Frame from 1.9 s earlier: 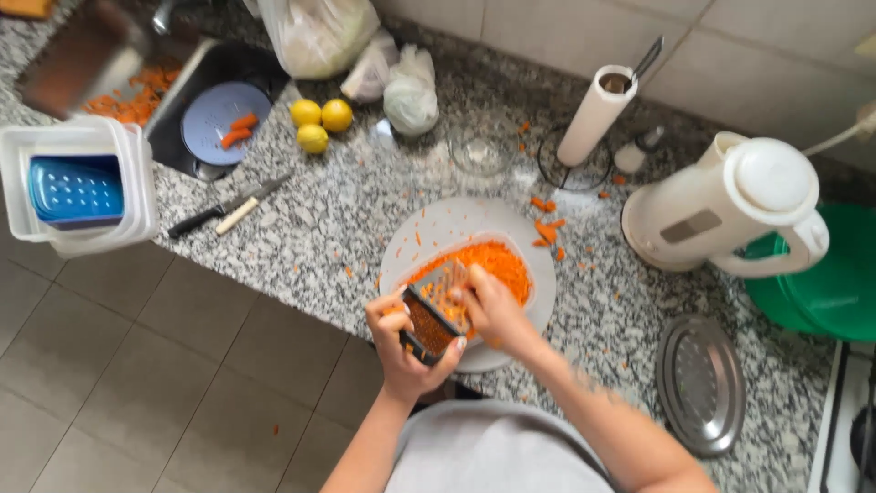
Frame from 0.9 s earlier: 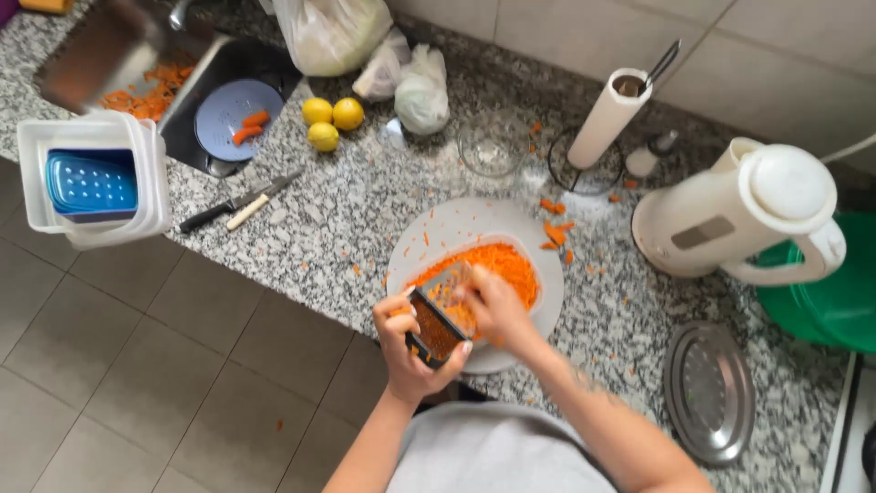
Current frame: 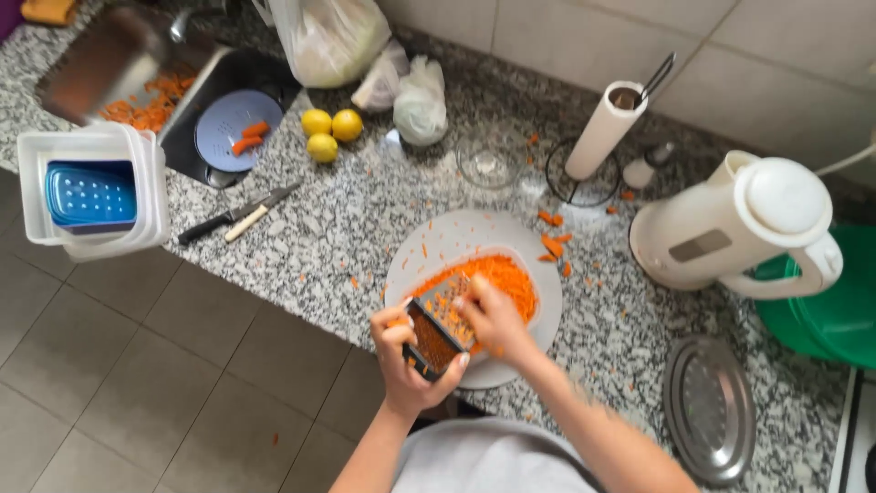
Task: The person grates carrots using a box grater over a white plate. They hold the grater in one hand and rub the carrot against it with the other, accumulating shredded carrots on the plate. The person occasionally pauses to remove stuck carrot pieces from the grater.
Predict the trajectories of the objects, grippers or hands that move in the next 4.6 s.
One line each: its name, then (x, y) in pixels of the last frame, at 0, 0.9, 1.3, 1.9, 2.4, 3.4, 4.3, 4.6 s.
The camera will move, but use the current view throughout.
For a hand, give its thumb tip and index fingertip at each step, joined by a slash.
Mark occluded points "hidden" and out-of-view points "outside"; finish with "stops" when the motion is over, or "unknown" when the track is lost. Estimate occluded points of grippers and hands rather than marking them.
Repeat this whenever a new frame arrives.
metal box grater with black handle: (439, 329) (446, 327) (458, 327) (478, 317) (470, 326) (438, 348) hidden hidden
small carrot stub: hidden (477, 310) (507, 294) (546, 274) stops
left hand: (461, 356)/(409, 349) (464, 353)/(418, 340) (476, 356)/(426, 342) (496, 350)/(439, 340) (482, 359)/(425, 350) (456, 382)/(399, 365) unknown
right hand: (455, 305)/(466, 306) (476, 306)/(479, 309) (523, 267)/(517, 264) (507, 288)/(488, 263) (518, 294)/(494, 277) (506, 316)/(514, 277) (256, 143)/(249, 137) (263, 151)/(258, 148)

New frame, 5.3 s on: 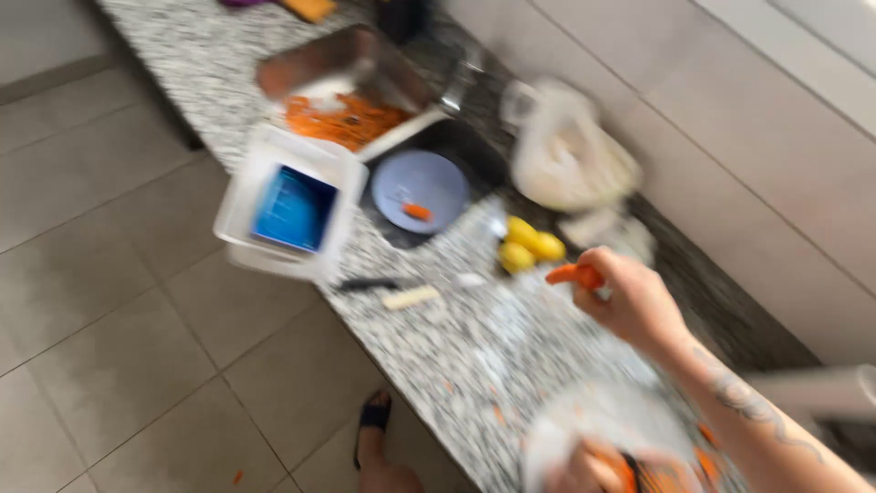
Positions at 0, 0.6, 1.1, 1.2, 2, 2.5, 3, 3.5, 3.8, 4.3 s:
metal box grater with black handle: (654, 477) outside outside outside outside outside outside outside outside outside
long peeled carrot: (575, 275) outside outside outside outside outside outside outside outside outside
right hand: (572, 285)/(577, 268) outside outside outside outside outside outside outside outside outside

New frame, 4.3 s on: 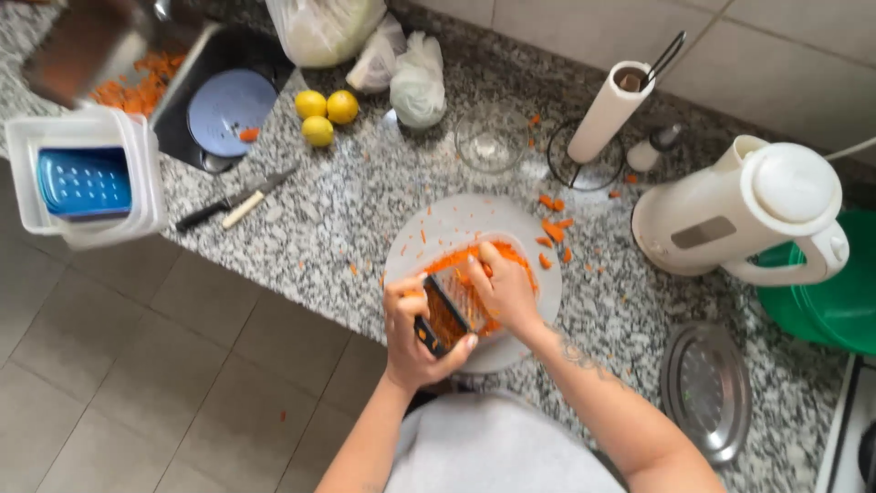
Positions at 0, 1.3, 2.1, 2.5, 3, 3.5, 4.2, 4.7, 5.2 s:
long peeled carrot: (480, 271) (491, 293) (482, 276) hidden hidden hidden hidden hidden hidden
right hand: (469, 270)/(484, 280) (472, 288)/(489, 301) (469, 278)/(481, 279) (468, 280)/(473, 277) (468, 280)/(473, 274) (464, 288)/(464, 281) (467, 285)/(470, 280) (474, 286)/(480, 285) (474, 293)/(485, 298)

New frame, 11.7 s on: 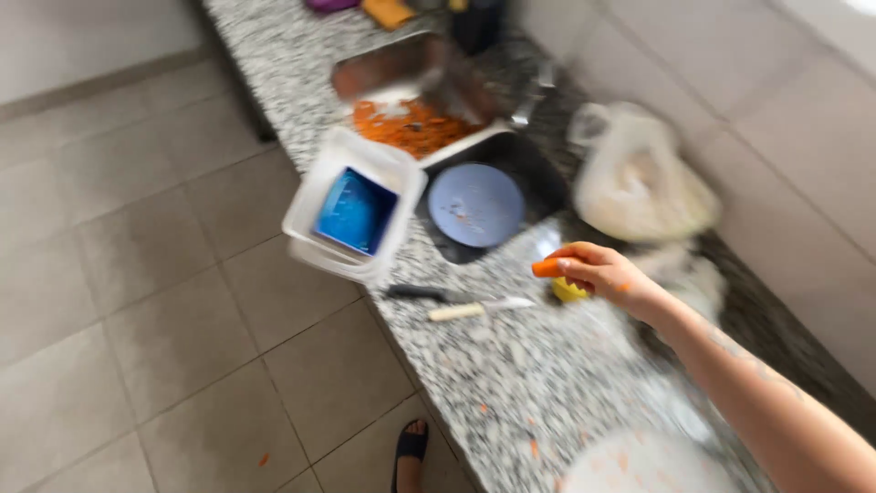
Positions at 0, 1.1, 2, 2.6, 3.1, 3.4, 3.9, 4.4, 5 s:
short peeled carrot piece: (550, 267) outside outside outside hidden hidden hidden hidden hidden
right hand: (558, 267)/(551, 263) outside outside outside outside outside outside outside outside

